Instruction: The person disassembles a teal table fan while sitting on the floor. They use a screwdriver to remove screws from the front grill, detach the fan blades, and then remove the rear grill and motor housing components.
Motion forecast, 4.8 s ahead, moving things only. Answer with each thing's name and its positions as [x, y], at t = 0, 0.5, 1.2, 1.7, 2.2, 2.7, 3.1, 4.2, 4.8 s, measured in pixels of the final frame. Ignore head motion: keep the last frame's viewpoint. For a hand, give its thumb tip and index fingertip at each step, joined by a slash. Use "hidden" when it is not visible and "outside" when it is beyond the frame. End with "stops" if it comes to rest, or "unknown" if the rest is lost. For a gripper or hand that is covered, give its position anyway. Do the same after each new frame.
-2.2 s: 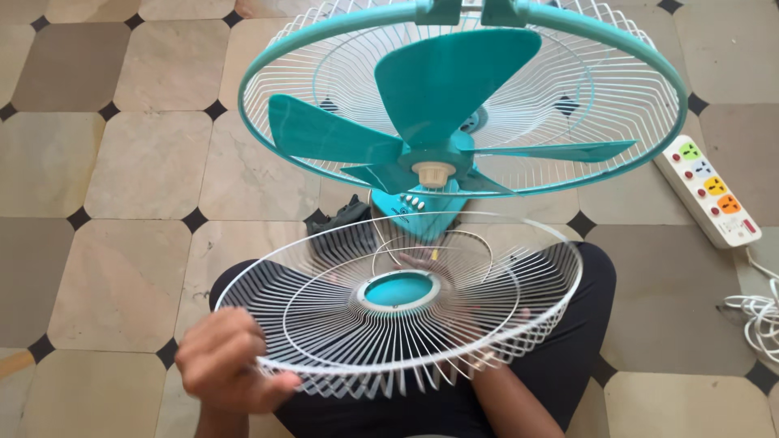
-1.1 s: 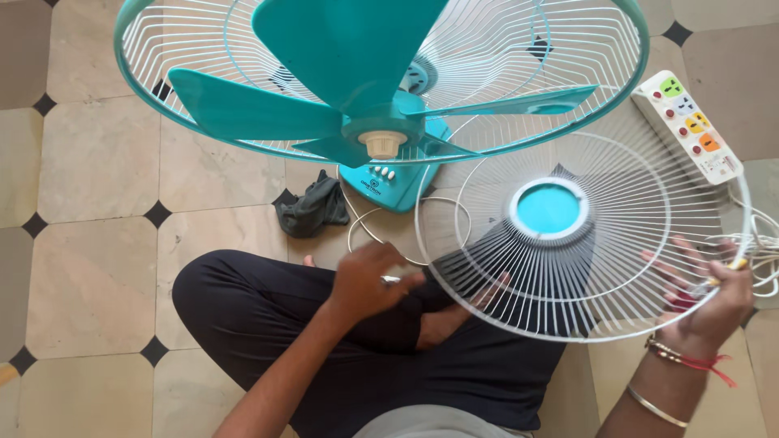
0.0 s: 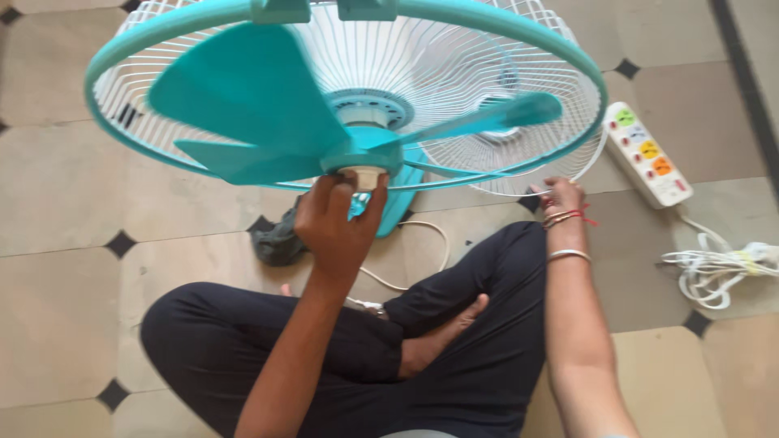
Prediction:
white blade cap knob: [363, 178] [359, 173] [360, 172] [345, 169] [346, 169] [346, 167] [346, 169] [361, 171] [355, 172]
yellow and red screwdriver: [554, 190] [580, 185] [528, 220] [447, 188] [456, 187] [455, 190] [453, 190] [425, 185] [423, 186]
left hand: [383, 178]/[356, 183] [378, 172]/[347, 199] [375, 171]/[346, 193] [358, 169]/[340, 193] [357, 165]/[349, 188] [347, 168]/[361, 170] [340, 171]/[366, 189] [345, 172]/[385, 190] [328, 170]/[382, 186]
right hand: [550, 175]/[562, 175] [564, 177]/[579, 177] [503, 203]/[508, 214] [429, 172]/[433, 162] [437, 166]/[438, 163] [437, 169]/[440, 165] [436, 170]/[437, 167] [410, 191]/[412, 185] [409, 186]/[412, 182]

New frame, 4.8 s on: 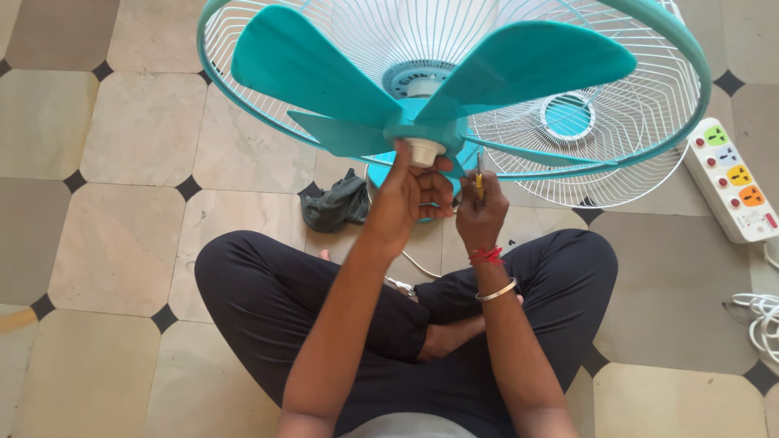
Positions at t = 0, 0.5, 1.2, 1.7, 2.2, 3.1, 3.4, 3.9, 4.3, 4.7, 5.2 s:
teal five-blade propeller: [425, 127] [427, 124] [431, 120] [433, 123] [443, 124] [437, 130] [434, 137] [428, 133] [412, 148] [432, 158] [548, 242]
white blade cap knob: [422, 151] [421, 146] [416, 135] [420, 137] [426, 139] [425, 248] [425, 278] stops
yellow and red screwdriver: [478, 183] [474, 182] [477, 184] [487, 187] [487, 188] [493, 191] [493, 195] [491, 192] [507, 192] [495, 198] [594, 296]
left hand: [397, 145]/[444, 171] [408, 139]/[438, 166] [432, 151]/[407, 165] [399, 140]/[461, 156] [418, 143]/[430, 161] [446, 179]/[420, 172] [425, 180]/[409, 181] [417, 205]/[391, 190] [425, 162]/[369, 137] [435, 173]/[383, 158] [485, 270]/[453, 253]
right hand: [464, 180]/[469, 176] [462, 177]/[467, 176] [473, 177]/[475, 170] [480, 178]/[482, 172] [484, 180]/[485, 172] [483, 180]/[489, 176] [482, 184]/[486, 183] [475, 182]/[482, 182] [471, 181]/[491, 165] [455, 190]/[475, 182] [555, 270]/[582, 275]

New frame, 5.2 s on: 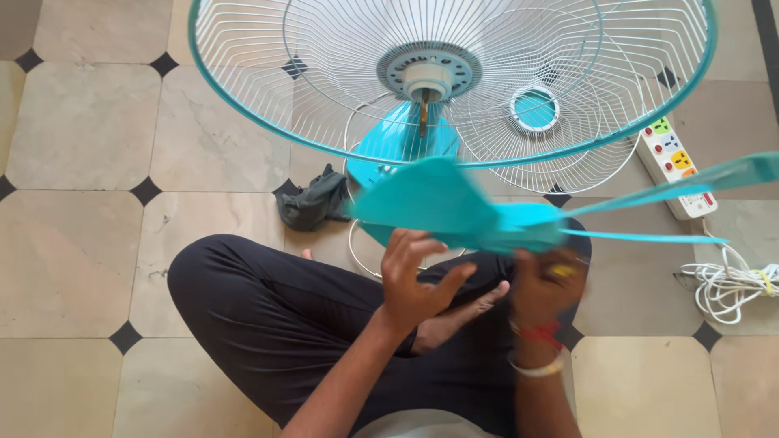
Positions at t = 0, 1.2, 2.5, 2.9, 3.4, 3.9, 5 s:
teal five-blade propeller: [526, 227] [649, 318] [656, 289] stops
yellow and red screwdriver: [561, 271] [657, 349] [573, 168] [582, 167] [591, 171] [591, 181] [592, 144]
teal table fan body with rear grill: [424, 100] [415, 110] [428, 130] [424, 124] [425, 121] [433, 126] [437, 117]
left hand: [465, 258]/[433, 243] [281, 123]/[262, 110] [271, 138]/[288, 144] [266, 161]/[275, 163] [276, 174]/[278, 170] [190, 163]/[276, 145] [369, 37]/[401, 38]
right hand: [525, 248]/[550, 252] [643, 325]/[647, 341] [558, 149]/[557, 148] [566, 148]/[562, 149] [573, 152]/[568, 155] [574, 162]/[574, 161] [574, 133]/[586, 126]

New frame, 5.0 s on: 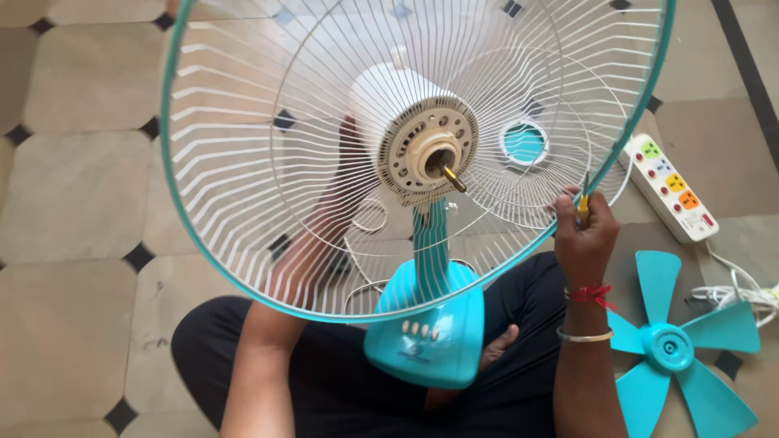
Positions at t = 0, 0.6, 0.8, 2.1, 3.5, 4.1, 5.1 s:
yellow and red screwdriver: [583, 208] [441, 169] [431, 165] [414, 158] [419, 177] [539, 197] hidden
teal table fan body with rear grill: [428, 189] [412, 202] [405, 201] [409, 187] [410, 203] hidden hidden
white grill lock ring nut: [436, 157] [397, 183] [382, 181] [404, 150] [406, 165] [323, 165] [323, 165]
left hand: [359, 116]/[389, 110] [324, 140]/[348, 117] [318, 139]/[341, 116] [326, 136]/[341, 114] [338, 142]/[345, 117] unknown
right hand: [564, 198]/[575, 190] [372, 199]/[419, 137] [361, 201]/[405, 146] [392, 193]/[389, 135] [386, 213]/[390, 150] [536, 201]/[517, 198] [473, 237]/[471, 221]

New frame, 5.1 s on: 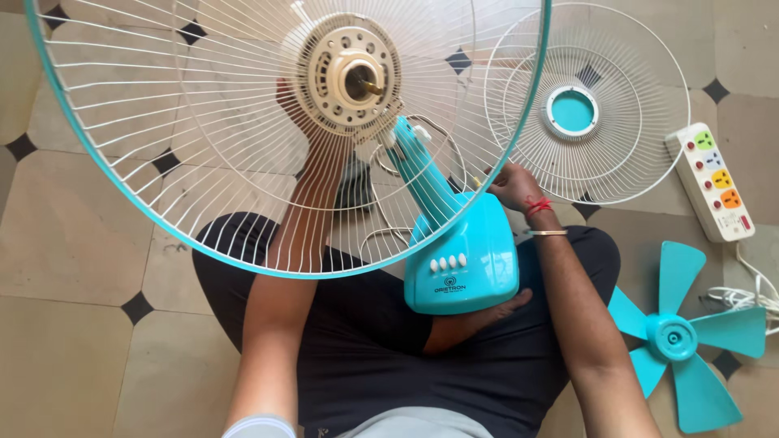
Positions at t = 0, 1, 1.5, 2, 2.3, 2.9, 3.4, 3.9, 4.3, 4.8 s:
teal table fan body with rear grill: hidden [399, 109] [385, 115] [378, 127] [369, 119] [381, 112] [395, 118] [399, 119] [405, 115] [409, 112]
white grill lock ring nut: [357, 79] [357, 79] [357, 79] [357, 79] [357, 79] [338, 58] [358, 63] [355, 64] [364, 57] [362, 57]
right hand: [485, 186]/[487, 170] [416, 217]/[426, 157] [420, 204]/[426, 176] [420, 219]/[421, 175] [429, 217]/[433, 188] [345, 87]/[352, 43] [357, 81]/[356, 46] [360, 89]/[352, 46] [372, 83]/[355, 47] [369, 79]/[358, 42]

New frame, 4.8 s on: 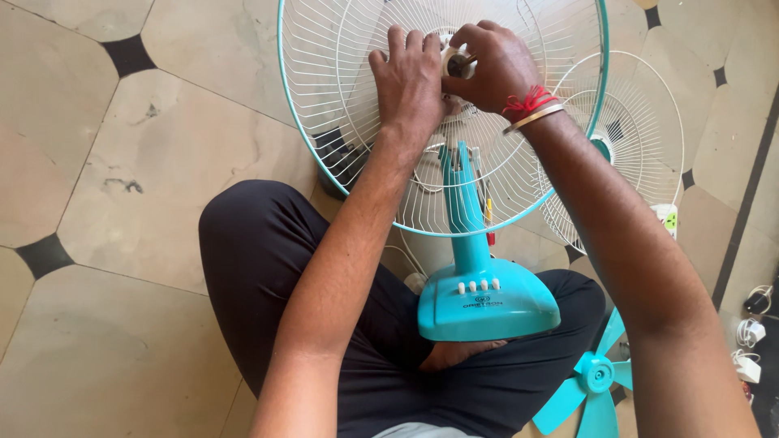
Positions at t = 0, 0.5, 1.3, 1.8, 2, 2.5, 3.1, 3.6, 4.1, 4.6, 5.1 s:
left hand: [455, 109]/[430, 41] [457, 107]/[432, 39] [454, 103]/[433, 3] [456, 106]/outside [445, 101]/outside [447, 112]/[426, 44] [433, 117]/[412, 28] [430, 117]/[410, 31] stops
right hand: [444, 87]/[454, 45] [448, 86]/[457, 38] [442, 82]/[453, 24] [453, 93]/[442, 54] [441, 92]/[448, 36] [441, 85]/[448, 42] [433, 75]/[453, 19] [428, 73]/[453, 29] [427, 78]/[452, 29] [429, 83]/[434, 32] [427, 76]/[450, 39]

